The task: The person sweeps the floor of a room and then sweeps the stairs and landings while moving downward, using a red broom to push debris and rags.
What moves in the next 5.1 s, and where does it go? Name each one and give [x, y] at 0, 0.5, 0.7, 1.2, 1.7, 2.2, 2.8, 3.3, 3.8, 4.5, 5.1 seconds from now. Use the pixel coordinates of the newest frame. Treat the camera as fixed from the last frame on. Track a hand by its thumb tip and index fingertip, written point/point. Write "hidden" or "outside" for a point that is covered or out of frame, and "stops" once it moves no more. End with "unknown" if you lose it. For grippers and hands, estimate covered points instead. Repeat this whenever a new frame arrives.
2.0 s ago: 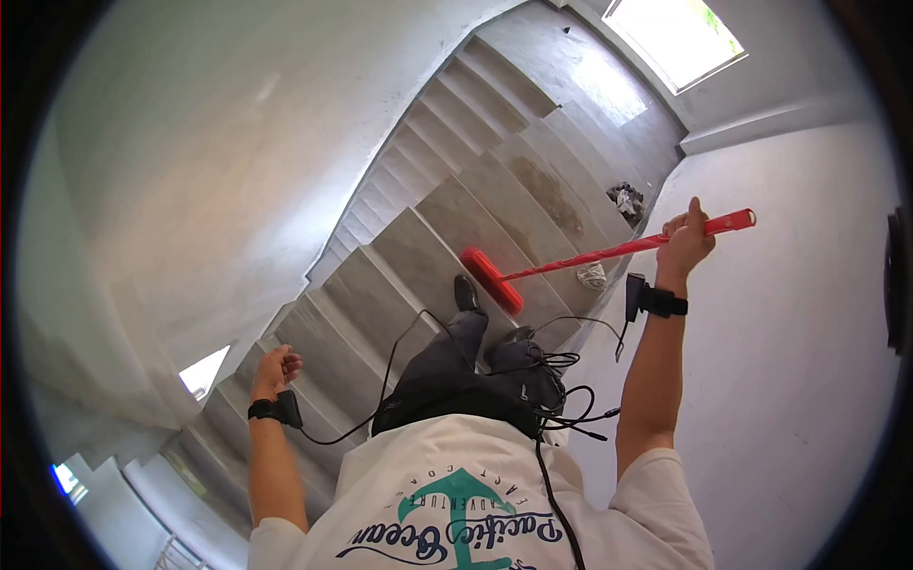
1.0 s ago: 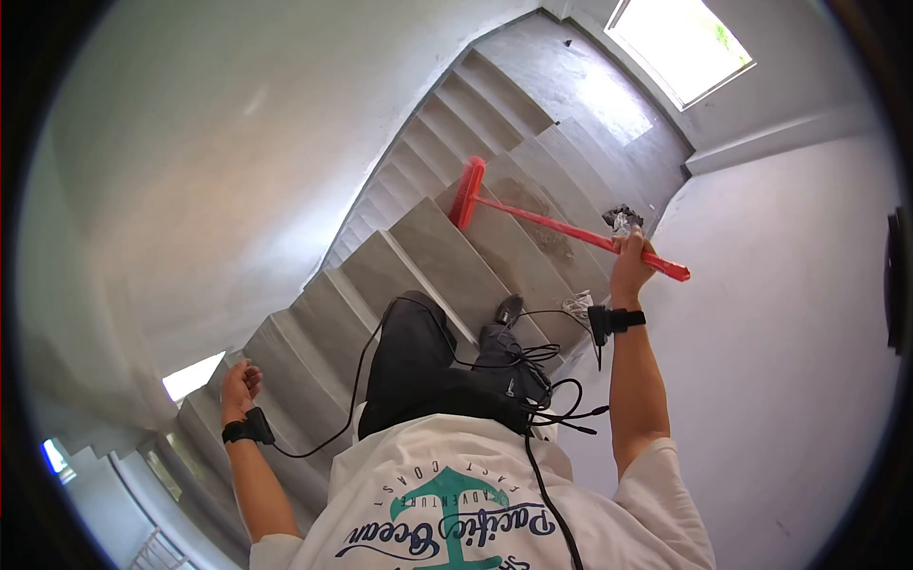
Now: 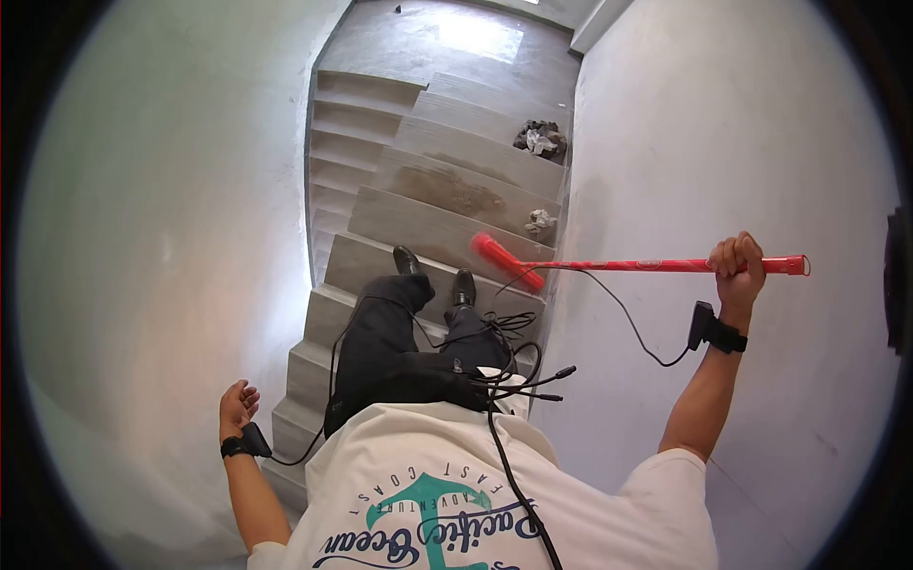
red broom: [635, 266] [646, 272] [643, 311] [629, 320] [619, 295] [613, 282] [613, 306] [604, 356] [625, 336] [478, 184] [539, 168]
off-white crumpled rag: [541, 224] [541, 224] [568, 219] [547, 226] stops
left hand: [240, 377]/[246, 379] [208, 295]/[213, 299] [349, 205]/[349, 206] [592, 328]/[594, 304] [599, 293]/[584, 296] [608, 281]/[597, 283] [603, 299]/[592, 299] [581, 349]/[576, 342] [603, 323]/[593, 318] [470, 194]/[471, 188] [536, 194]/[533, 190]
right hand: [743, 234]/[738, 260] [722, 276]/[702, 297] [719, 335]/[698, 357] [727, 317]/[702, 343] [717, 283]/[702, 307] [692, 317]/[680, 339] [678, 359]/[661, 377] [652, 437]/[635, 450] [683, 439]/[670, 447] [622, 264]/[599, 277] [625, 137]/[626, 170]

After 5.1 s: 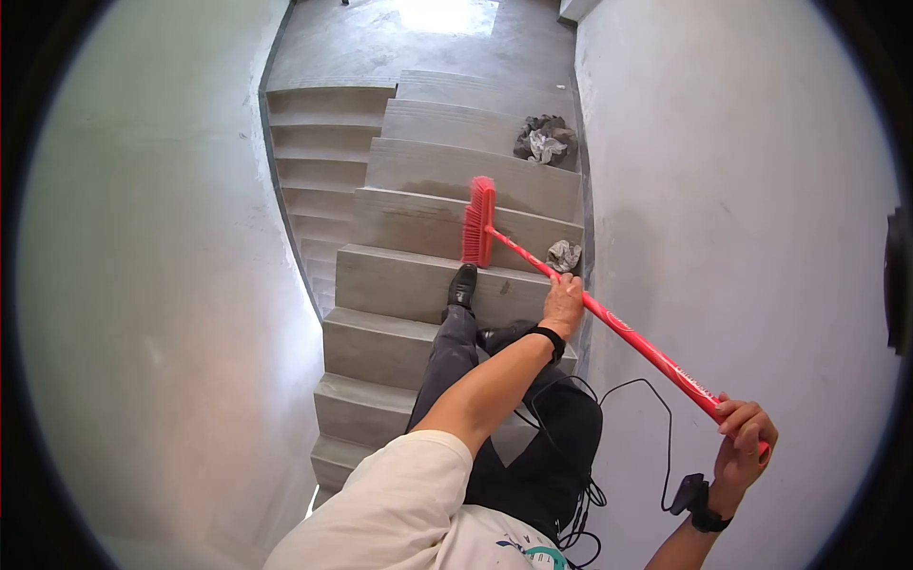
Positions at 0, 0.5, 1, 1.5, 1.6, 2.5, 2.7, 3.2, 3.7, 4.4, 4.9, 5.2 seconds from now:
red broom: [606, 316] [693, 334] [704, 312] [694, 316] [703, 334] [687, 296] [667, 262] [504, 184] [653, 175] [692, 161] [690, 152] [690, 151]
off-white crumpled rag: [564, 255] [564, 255] [644, 178] [565, 144] stops
left hand: [581, 294]/[577, 287] [654, 319]/[650, 312] [674, 290]/[663, 289] [665, 307]/[653, 304] [667, 321]/[657, 318] [658, 282]/[649, 279] [648, 253]/[640, 249] [487, 183]/[483, 176] [639, 186]/[629, 185] [671, 165]/[661, 170] stops
right hand: [754, 429]/[736, 443] [850, 422]/[830, 430] [822, 449]/[815, 447] [840, 396]/[824, 413] [848, 397]/[832, 414] [815, 409]/[802, 422] [807, 428]/[792, 443] [639, 237]/[632, 255] [768, 197]/[769, 213] [796, 186]/[794, 205] [795, 139]/[795, 158] [796, 121]/[798, 141]

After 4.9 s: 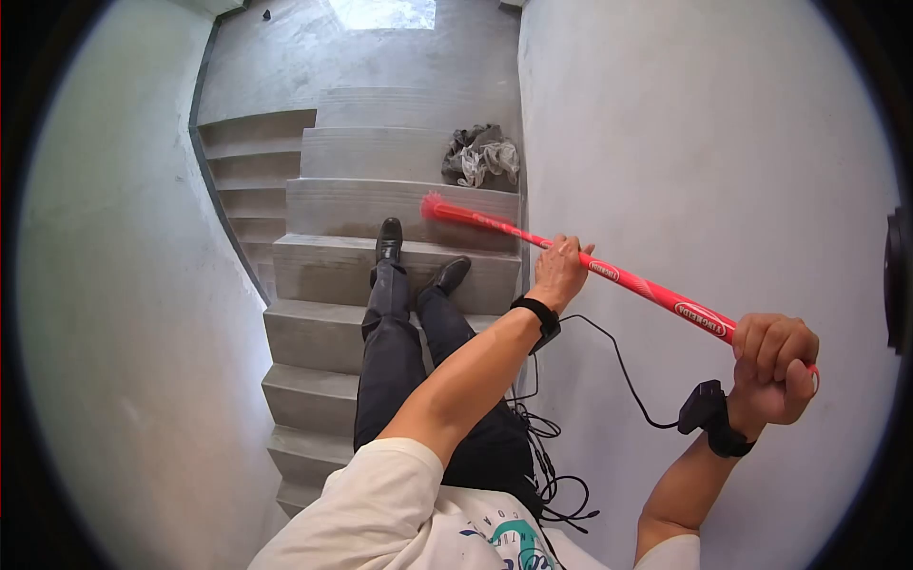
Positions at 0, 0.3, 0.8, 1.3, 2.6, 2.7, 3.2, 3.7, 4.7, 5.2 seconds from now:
red broom: [606, 271] [606, 271] [601, 269] [555, 274] [532, 92] [514, 66] [359, 96] [455, 72] [568, 48] [609, 27]
dark gray rag: [469, 148] [469, 148] [469, 148] [469, 148] [444, 9] outside [479, 56] stops
off-white crumpled rag: [501, 158] [501, 158] [501, 158] [501, 158] [476, 12] outside [517, 19] stops
off-white crumpled rag: [474, 167] [474, 167] [474, 167] [474, 167] [452, 13] outside outside stops
left hand: [592, 251]/[576, 258] [597, 255]/[580, 262] [593, 253]/[576, 259] [551, 250]/[536, 261] [546, 120]/[529, 126] [539, 99]/[522, 104] [375, 129]/[372, 126] [494, 123]/[488, 119] [581, 100]/[563, 107] [592, 88]/[572, 89]
right hand: [803, 356]/[788, 368] [827, 319]/[811, 340] [824, 349]/[806, 365] [825, 321]/[808, 345] [630, 38]/[671, 106] [619, 28]/[662, 98] [523, 48]/[517, 79] outside outside unknown

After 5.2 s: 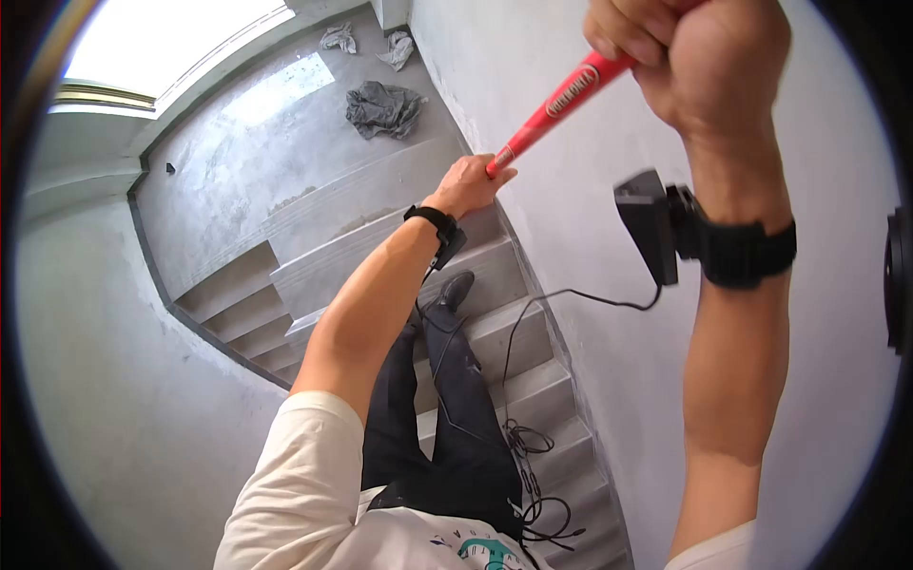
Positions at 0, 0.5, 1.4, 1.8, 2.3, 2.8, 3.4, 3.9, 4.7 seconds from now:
red broom: [506, 154] [533, 166] [625, 455] [558, 496] [572, 546] [559, 569] [574, 536] [566, 458] [481, 394]
left hand: [515, 175]/[495, 181] [520, 196]/[501, 198] [590, 421]/[588, 410] [536, 437]/[535, 426] [539, 536]/[544, 528] [535, 560]/[543, 552] [539, 505]/[539, 489] [521, 406]/[515, 392] [456, 355]/[452, 339]
right hand: outside outside/[713, 35] outside outside unknown

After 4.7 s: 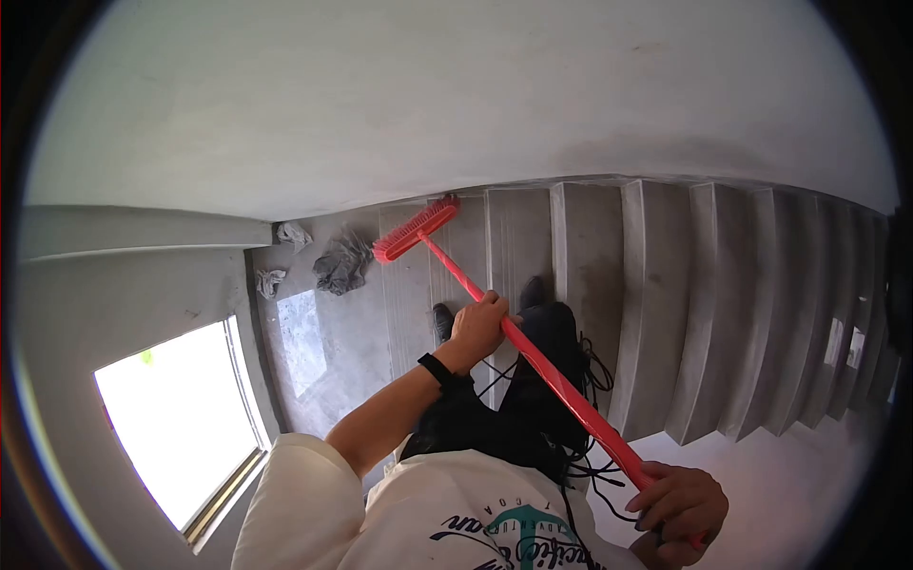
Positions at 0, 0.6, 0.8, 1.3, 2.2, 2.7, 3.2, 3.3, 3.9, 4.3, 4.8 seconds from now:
red broom: [514, 333] [486, 344] [466, 320] [405, 324] [304, 264] [256, 250] [270, 251] [267, 252] [280, 249] [269, 357] [276, 425]
left hand: [513, 316]/[498, 313] [506, 323]/[489, 319] [507, 297]/[490, 294] [463, 300]/[448, 301] [369, 246]/[365, 249] [306, 218]/[312, 226] [309, 220]/[316, 227] [304, 220]/[312, 227] [318, 217]/[325, 224] [318, 323]/[322, 321] [306, 377]/[316, 382]
right hand: [654, 538]/[663, 527] outside outside/[589, 559] outside [181, 247]/[199, 259] [148, 236]/[163, 226] [165, 231]/[180, 224] [153, 224]/[168, 219] [137, 205]/[150, 207] [192, 407]/[198, 397] [181, 460]/[190, 456]

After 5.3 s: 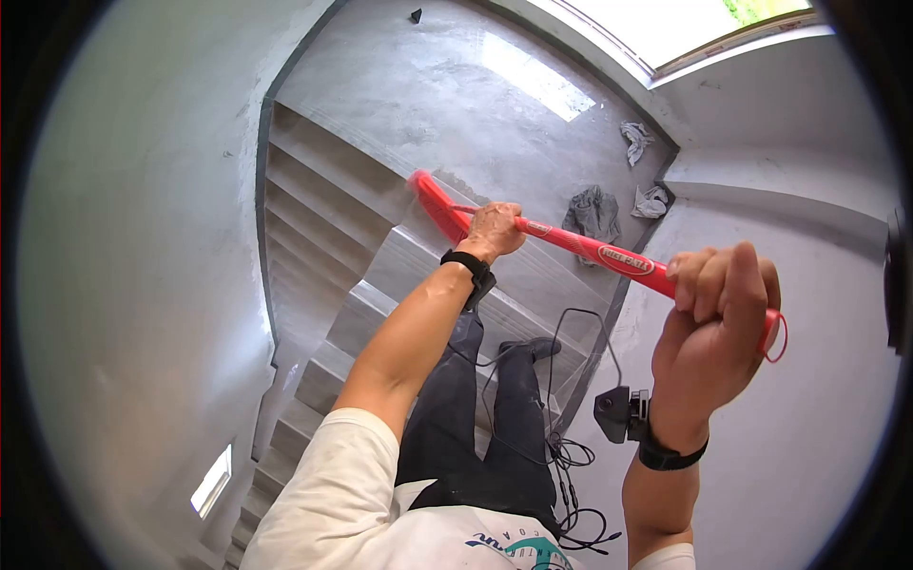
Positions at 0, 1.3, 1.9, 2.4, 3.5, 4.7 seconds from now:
red broom: [549, 234] [493, 269] [708, 375] [713, 383] [634, 426] [599, 476]
dark gray rag: [592, 219] [592, 219] [592, 219] [592, 219] [592, 219] [680, 441]
left hand: [524, 222]/[517, 225] [498, 247]/[487, 256] [674, 356]/[672, 350] [683, 371]/[680, 363] [600, 408]/[606, 399] [576, 423]/[581, 412]
right hand: [757, 249]/[739, 303] [624, 288]/[642, 355] [807, 520]/[785, 534] [767, 479]/[754, 488] [609, 548]/[591, 550] outside

